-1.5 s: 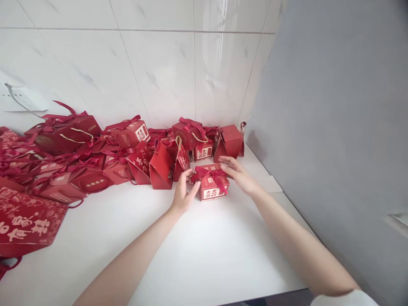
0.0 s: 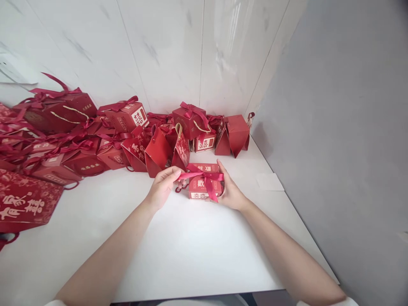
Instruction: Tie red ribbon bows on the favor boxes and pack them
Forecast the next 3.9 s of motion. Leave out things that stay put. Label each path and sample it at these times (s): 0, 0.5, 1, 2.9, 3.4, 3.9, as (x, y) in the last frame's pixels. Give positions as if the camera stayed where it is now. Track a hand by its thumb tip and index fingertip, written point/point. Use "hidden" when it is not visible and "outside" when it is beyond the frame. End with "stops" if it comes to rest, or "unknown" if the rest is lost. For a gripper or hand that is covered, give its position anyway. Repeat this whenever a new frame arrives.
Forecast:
red favor box with ribbon bow: (205, 181) (207, 176) (210, 175) (231, 178) stops
red triangular box with cream cartoon panel: hidden hidden hidden (87, 262) (108, 264) (129, 266)
red triangular box with white label: hidden hidden hidden (116, 196) (136, 181) (125, 181)
left hand: (181, 172)/(182, 179) (202, 196)/(197, 204) (205, 199)/(200, 208) outside unknown
right hand: (208, 204)/(219, 160) (208, 195)/(224, 158) (212, 192)/(229, 156) (143, 250)/(152, 198) (165, 204)/(169, 179) (114, 198)/(122, 149)

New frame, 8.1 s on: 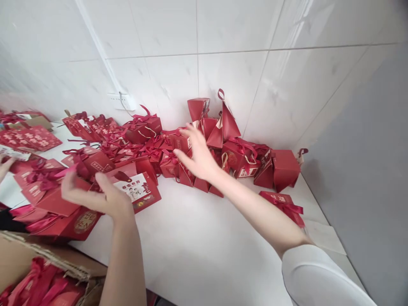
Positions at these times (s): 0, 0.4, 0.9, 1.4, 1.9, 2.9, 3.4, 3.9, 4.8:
red triangular box with white couple label: (138, 190) (135, 189) (140, 201) (152, 202) (157, 203) (169, 180) (161, 179) (160, 135) (181, 137)
red triangular box with cartoon print: hidden hidden (130, 181) (137, 182) (130, 183) (142, 183) (144, 187) (139, 130) (155, 133)
left hand: (110, 173)/(83, 165) (124, 192)/(104, 191) (118, 200)/(113, 193) (172, 209)/(127, 200) (171, 213)/(136, 202) (111, 179)/(127, 173) unknown
right hand: (177, 148)/(180, 130) (149, 162)/(151, 157) (161, 206)/(161, 177) (165, 179)/(160, 174) (169, 185)/(161, 182) (158, 206)/(179, 177) (145, 215)/(166, 173) (151, 174)/(147, 155) (322, 233)/(302, 203)

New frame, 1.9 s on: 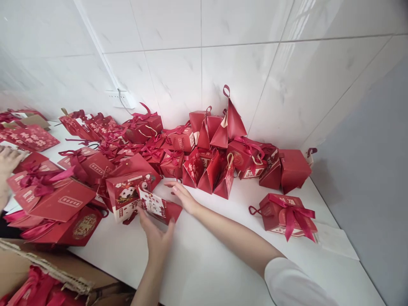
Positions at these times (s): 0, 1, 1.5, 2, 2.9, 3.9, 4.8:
red favor box with ribbon bow: (287, 216) (287, 216) (287, 216) (287, 216) (287, 216) (283, 217) (274, 235)
red triangular box with white couple label: (159, 207) (172, 182) (164, 182) (162, 134) (184, 136) stops
red triangular box with cartoon print: (131, 187) (143, 186) (146, 191) (140, 130) (156, 133) stops
left hand: (175, 217)/(137, 206) (110, 182)/(127, 175) unknown
right hand: (173, 188)/(164, 184) (161, 210)/(182, 179) (147, 221)/(169, 176) (153, 177)/(148, 156) (351, 246)/(325, 211) (290, 228)/(296, 195) (288, 250)/(278, 205)

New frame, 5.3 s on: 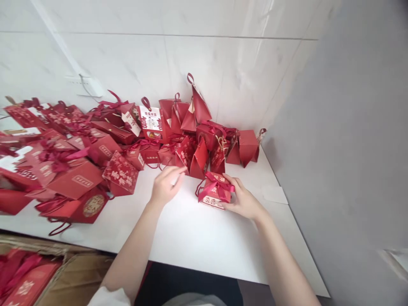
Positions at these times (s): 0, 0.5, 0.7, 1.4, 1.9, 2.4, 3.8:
red favor box with ribbon bow: (215, 190) (216, 201) (216, 200) (230, 202) (237, 190) (238, 165) (238, 165)
red ribbon box with double-happiness panel: (73, 177) (73, 177) (78, 176) (103, 171) (120, 168) (114, 198) (202, 196)
red ribbon box with round gold emblem: (83, 207) (83, 207) (90, 199) (125, 193) (151, 189) (171, 181) (256, 185)
red floral box with gold characters: (121, 173) (121, 173) (121, 173) (126, 168) (133, 161) (133, 161) (141, 162)
left hand: (180, 177)/(183, 171) (53, 200)/(26, 205) (80, 196)/(53, 201) unknown
right hand: (220, 204)/(224, 175) (220, 214)/(223, 183) (220, 213)/(223, 182) (234, 215)/(242, 186) (237, 196)/(252, 178) (210, 181)/(217, 164) (229, 197)/(227, 185)

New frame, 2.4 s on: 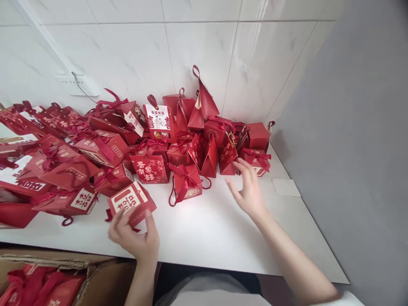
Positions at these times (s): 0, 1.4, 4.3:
red ribbon box with double-happiness panel: (131, 204) (219, 198) (219, 198)
red ribbon box with round gold emblem: (186, 182) (277, 181) hidden
left hand: (152, 211)/(134, 206) (168, 168)/(137, 152) unknown
right hand: (229, 180)/(234, 162) (250, 195)/(247, 183) (183, 244)/(184, 244)

